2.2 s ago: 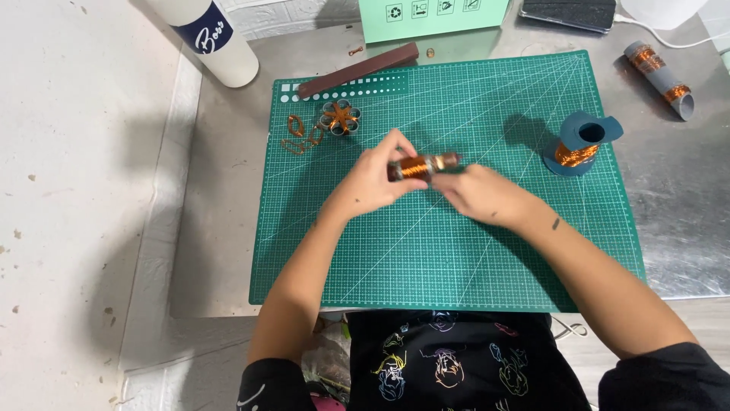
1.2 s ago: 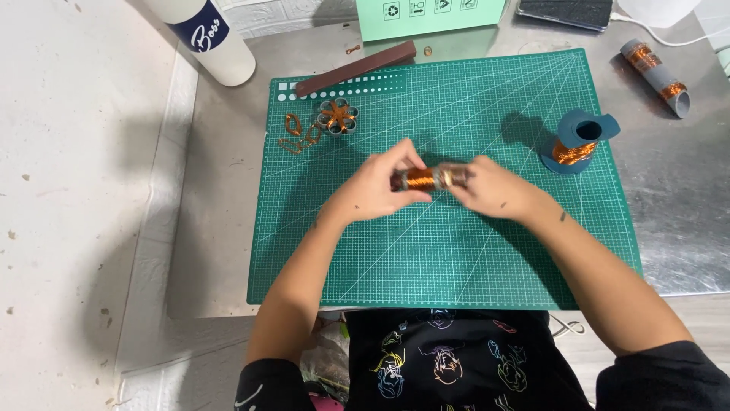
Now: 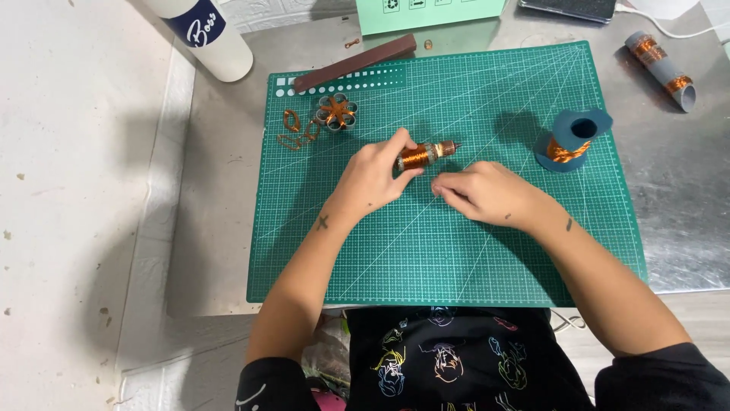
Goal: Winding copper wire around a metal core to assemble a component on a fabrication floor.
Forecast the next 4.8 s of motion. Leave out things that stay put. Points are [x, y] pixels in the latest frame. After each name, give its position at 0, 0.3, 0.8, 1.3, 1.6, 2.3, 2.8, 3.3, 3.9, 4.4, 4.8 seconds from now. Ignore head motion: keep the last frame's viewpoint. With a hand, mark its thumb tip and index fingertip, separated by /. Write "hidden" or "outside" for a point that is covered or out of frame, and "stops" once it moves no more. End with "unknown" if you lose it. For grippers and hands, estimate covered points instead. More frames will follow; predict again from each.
metal core wound with copper wire: [421, 155] [436, 177] [418, 149] [444, 189] [430, 174] [393, 130] [334, 101] [164, 97] [330, 109] [406, 141] [433, 183]
blue spool of copper wire: [571, 139] [571, 139] [571, 139] [571, 139] [571, 139] [571, 139] [493, 165] [529, 152] [592, 128] stops
left hand: [417, 174]/[414, 150] [428, 191]/[432, 171] [418, 169]/[408, 147] [433, 199]/[437, 188] [439, 189]/[442, 155] [409, 144]/[404, 115] [351, 113]/[339, 90] [183, 96]/[183, 91] [347, 119]/[332, 84] [416, 157]/[408, 127] [429, 198]/[434, 173]
right hand: [442, 188]/[433, 192] [464, 159]/[454, 172] [446, 182]/[435, 183] [465, 157]/[455, 163] [465, 174]/[454, 173] [514, 117]/[516, 87] [454, 197]/[466, 129] [526, 143]/[567, 77] [478, 139]/[488, 70] [439, 169]/[431, 165] [456, 162]/[448, 165]

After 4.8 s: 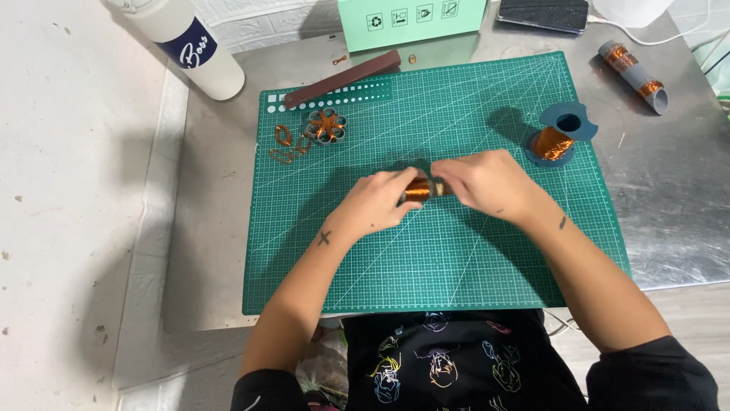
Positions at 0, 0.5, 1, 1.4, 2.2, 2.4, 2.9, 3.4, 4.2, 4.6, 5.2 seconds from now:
metal core wound with copper wire: [421, 191] [430, 182] [414, 174] [436, 195] [436, 201] [411, 184] [348, 210] [290, 221] [301, 263] [365, 170] [426, 181]
left hand: [418, 205]/[422, 180] [424, 192]/[435, 167] [409, 186]/[416, 164] [424, 198]/[437, 179] [428, 213]/[437, 191] [413, 199]/[418, 169] [347, 228]/[343, 197] [306, 233]/[288, 209] [314, 279]/[309, 238] [368, 186]/[362, 167] [432, 198]/[441, 164]
right hand: [442, 170]/[434, 173] [447, 177]/[430, 177] [437, 178]/[430, 185] [446, 159]/[439, 170] [449, 156]/[447, 167] [431, 189]/[416, 176] [357, 198]/[352, 203] [323, 226]/[321, 233] [312, 235]/[304, 234] [406, 196]/[392, 196] [446, 179]/[438, 171]

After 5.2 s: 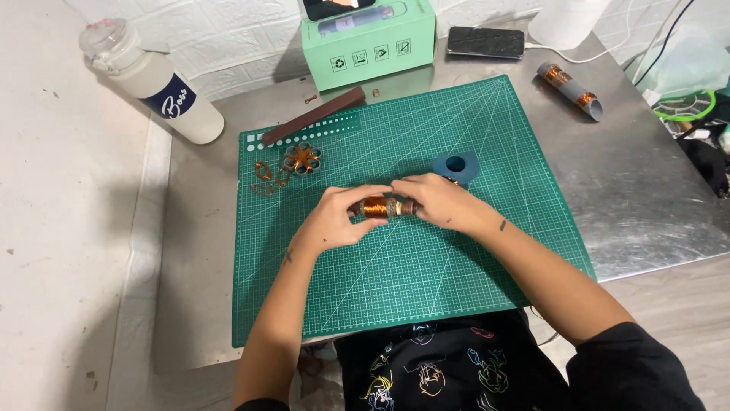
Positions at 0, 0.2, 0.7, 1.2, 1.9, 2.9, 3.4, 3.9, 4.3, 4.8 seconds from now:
metal core wound with copper wire: [380, 208] [372, 193] [351, 169] [198, 149] [196, 150] [378, 193] [365, 181] [373, 182] [363, 178] [364, 179]
blue spool of copper wire: [455, 171] [455, 171] [449, 174] [463, 183] hidden [490, 160] stops
left hand: [386, 222]/[391, 192] [381, 206]/[382, 180] [363, 181]/[356, 161] [210, 149]/[214, 150] [212, 143]/[204, 138] [381, 203]/[383, 182] [376, 192]/[370, 168] [380, 194]/[376, 172] [371, 192]/[365, 169] [371, 193]/[366, 170]
right hand: [403, 203]/[396, 197] [399, 202]/[394, 205] [425, 194]/[424, 158] [445, 204]/[441, 146] [469, 172]/[476, 119] [397, 189]/[389, 191] [402, 189]/[397, 191] [442, 150]/[434, 123] [485, 140]/[507, 78] [500, 126]/[520, 95]

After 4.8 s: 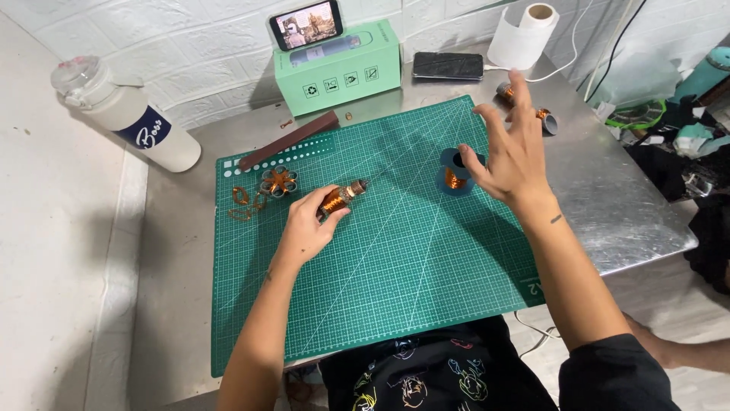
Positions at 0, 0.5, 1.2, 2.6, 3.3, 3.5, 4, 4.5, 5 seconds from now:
metal core wound with copper wire: [339, 199] [337, 199] [328, 195] [371, 240] [359, 244] [341, 221] [353, 245] [340, 203] [354, 226]
left hand: [346, 211]/[340, 189] [345, 212]/[339, 190] [338, 207]/[330, 187] [365, 257]/[366, 234] [356, 258]/[358, 240] [346, 237]/[338, 216] [350, 263]/[349, 242] [346, 219]/[344, 196] [347, 238]/[356, 220]
right hand: [461, 142]/[476, 112] [451, 152]/[477, 88] [358, 223]/[350, 222] [383, 199]/[370, 199] [373, 211]/[365, 215] [367, 229]/[372, 231] [368, 219]/[369, 220] [368, 220]/[378, 225] [370, 216]/[374, 220]

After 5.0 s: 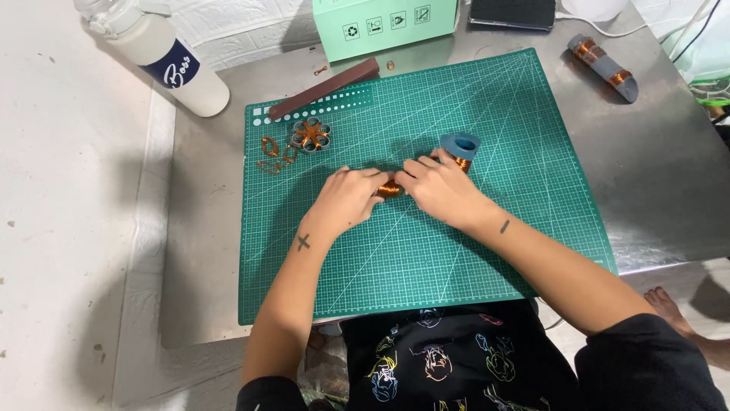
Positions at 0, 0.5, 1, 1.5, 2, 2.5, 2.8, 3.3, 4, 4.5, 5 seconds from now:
metal core wound with copper wire: [388, 188] [374, 189] [364, 173] [364, 162] [362, 176] [366, 179] [355, 161] [395, 203] [358, 151] [279, 124] [152, 139]
blue spool of copper wire: [459, 153] [459, 153] [459, 153] [459, 153] [459, 153] [459, 153] [459, 153] [459, 153] [450, 169] [446, 177] [490, 157]
left hand: [379, 200]/[391, 182] [377, 211]/[380, 173] [369, 192]/[378, 170] [365, 182]/[369, 167] [369, 193]/[378, 174] [363, 194]/[370, 183] [356, 181]/[357, 167] [388, 219]/[399, 180] [367, 168]/[366, 143] [294, 135]/[288, 118] [173, 138]/[176, 139]
right hand: [405, 179]/[409, 183] [413, 176]/[409, 179] [404, 177]/[400, 177] [398, 186]/[396, 184] [409, 179]/[400, 181] [411, 188]/[407, 187] [392, 202]/[384, 205] [415, 162]/[403, 157] [424, 167]/[425, 148] [437, 198]/[429, 143] [476, 183]/[480, 110]

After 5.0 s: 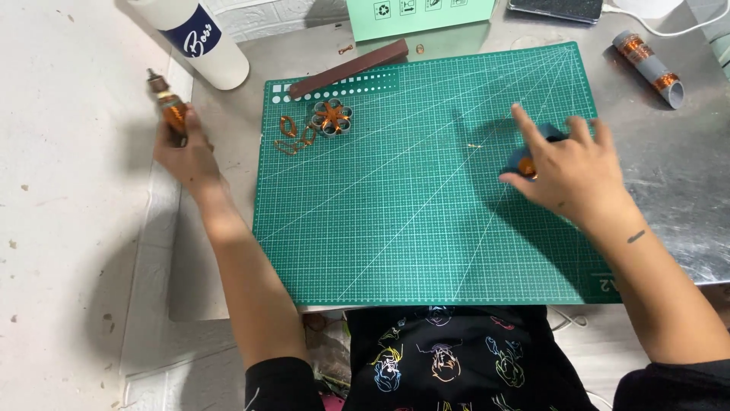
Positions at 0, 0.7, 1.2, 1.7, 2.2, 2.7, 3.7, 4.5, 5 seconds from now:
metal core wound with copper wire: [171, 110] [306, 113] [403, 144] [432, 183] [412, 151] [427, 173] [409, 167] [419, 195] [394, 156]
blue spool of copper wire: [529, 156] [556, 145] stops
left hand: [192, 110]/[195, 111] [329, 121]/[319, 97] [411, 159]/[403, 130] [424, 188]/[434, 168] [404, 166]/[402, 150] [420, 185]/[417, 161] [387, 169]/[385, 171] [397, 196]/[399, 188] [383, 172]/[378, 162]
right hand: [503, 182]/[517, 105] [456, 170]/[478, 94] [432, 178]/[422, 170] [447, 164]/[442, 165] [433, 180]/[427, 188] [445, 174]/[439, 178] [426, 204]/[412, 208] [444, 173]/[436, 182] [422, 202]/[415, 204]

